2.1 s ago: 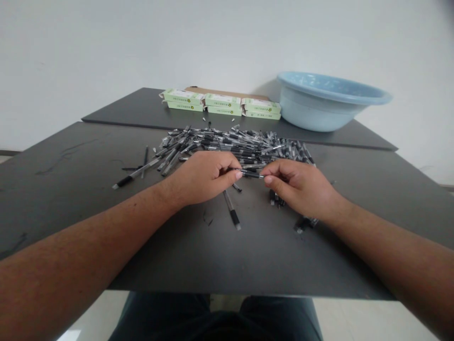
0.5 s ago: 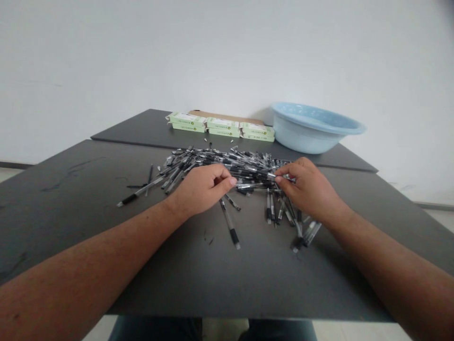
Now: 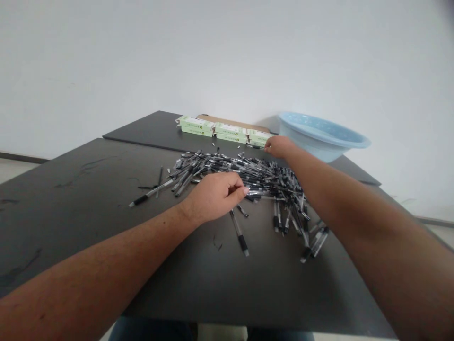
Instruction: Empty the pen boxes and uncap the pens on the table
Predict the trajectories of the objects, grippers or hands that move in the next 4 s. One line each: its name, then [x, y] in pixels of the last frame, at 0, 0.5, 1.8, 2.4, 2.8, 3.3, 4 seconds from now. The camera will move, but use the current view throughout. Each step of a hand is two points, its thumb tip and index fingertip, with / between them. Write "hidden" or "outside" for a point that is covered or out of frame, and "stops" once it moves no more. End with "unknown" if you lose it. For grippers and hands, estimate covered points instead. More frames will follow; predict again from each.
right hand: [263, 151]/[265, 147] [262, 151]/[264, 144] [300, 177]/[294, 176] [287, 182]/[282, 182] [287, 182]/[281, 181] [290, 180]/[285, 180] [299, 170]/[294, 170]

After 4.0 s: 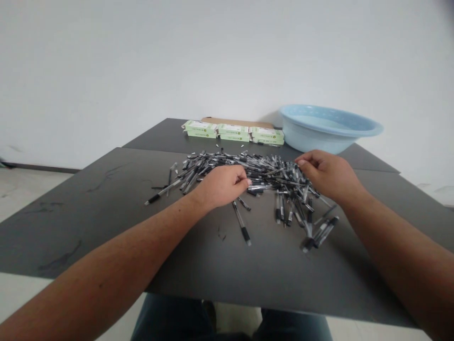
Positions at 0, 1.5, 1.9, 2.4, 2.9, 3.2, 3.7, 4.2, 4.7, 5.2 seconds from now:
clear pen with black grip: hidden hidden hidden hidden hidden [237, 185] [234, 174] [257, 188] [263, 205] [265, 191]
left hand: [246, 181]/[242, 185] [226, 184]/[230, 184] [228, 184]/[237, 182] [227, 189]/[229, 185] [227, 188]/[230, 185] [226, 185]/[228, 184] [225, 176]/[226, 174] [242, 188]/[245, 186] [257, 209]/[253, 203] [246, 192]/[245, 192]
right hand: [300, 163]/[296, 164] [301, 179]/[292, 179] [300, 179]/[291, 179] [298, 180]/[290, 180] [298, 181]/[289, 181] [297, 182]/[289, 182] [296, 182]/[288, 183] [285, 194]/[278, 173] [271, 211]/[259, 205] [282, 199]/[271, 195]

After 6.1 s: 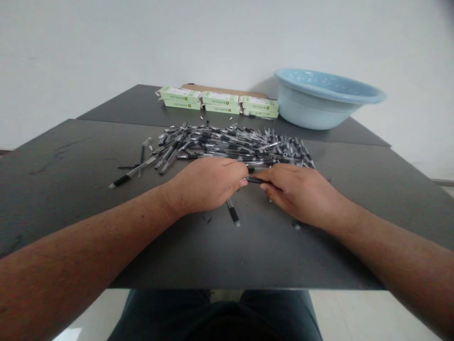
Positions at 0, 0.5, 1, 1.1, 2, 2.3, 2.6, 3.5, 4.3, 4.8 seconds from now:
left hand: [244, 181]/[238, 183] [246, 180]/[237, 181] [247, 173]/[236, 178] [247, 178]/[238, 177] [247, 175]/[238, 192] [244, 180]/[241, 180] [247, 170]/[238, 187] [244, 180]/[239, 180] [247, 175]/[239, 184] [245, 172]/[236, 185]
right hand: [264, 183]/[253, 180] [266, 183]/[255, 177] [261, 185]/[257, 182] [262, 184]/[257, 181] [264, 181]/[262, 181] [263, 180]/[264, 179] [263, 181]/[263, 180] [265, 181]/[262, 178] [264, 180]/[261, 176] [265, 178]/[264, 175]

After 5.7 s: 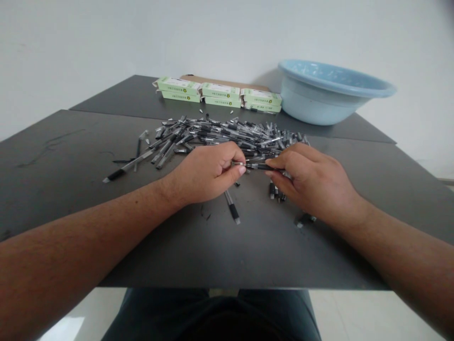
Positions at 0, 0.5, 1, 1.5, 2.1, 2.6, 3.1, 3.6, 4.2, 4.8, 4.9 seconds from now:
left hand: [239, 168]/[239, 167] [246, 172]/[247, 174] [246, 175]/[245, 174] [247, 170]/[256, 170] [247, 173]/[242, 173] [244, 170]/[241, 173] stops
right hand: [271, 171]/[269, 166] [267, 175]/[265, 171] [264, 176]/[256, 173] [264, 176]/[256, 171] [269, 174]/[263, 169] [269, 173]/[263, 168] [270, 174]/[269, 171] [270, 174]/[269, 173] [269, 176]/[268, 174] [270, 175]/[268, 176] [270, 175]/[267, 177]

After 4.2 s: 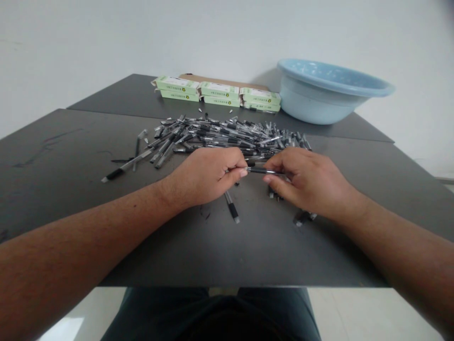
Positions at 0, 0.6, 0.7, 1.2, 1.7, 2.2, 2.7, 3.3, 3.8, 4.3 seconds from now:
left hand: [242, 170]/[241, 173] [241, 171]/[240, 173] [241, 171]/[239, 174] [242, 172]/[240, 174] [243, 173]/[241, 175] [243, 174]/[241, 175] [242, 173]/[240, 174] [242, 172]/[240, 174] [242, 173]/[240, 174] [242, 162]/[232, 156]

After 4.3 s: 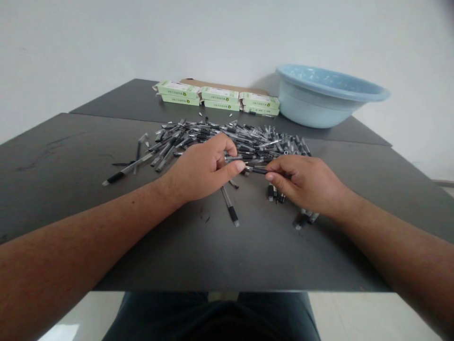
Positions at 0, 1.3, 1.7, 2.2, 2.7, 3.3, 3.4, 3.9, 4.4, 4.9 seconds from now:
clear pen with black grip: [264, 170] [252, 191] [249, 191] [249, 188] [279, 133] [260, 114] stops
left hand: [242, 165]/[232, 159] [239, 149]/[254, 156] [229, 138]/[255, 153] [230, 141]/[254, 150] [233, 147]/[234, 159] [239, 160]/[237, 171] [240, 161]/[237, 171] [237, 161]/[234, 170] [236, 157]/[230, 164] [235, 160]/[229, 166]
right hand: [269, 174]/[266, 176] [255, 193]/[246, 191] [253, 193]/[245, 193] [251, 191]/[242, 189] [276, 134]/[271, 132] [257, 121]/[260, 116] [257, 121]/[259, 116] [276, 109]/[273, 107] [305, 152]/[303, 152] [299, 181]/[285, 176]

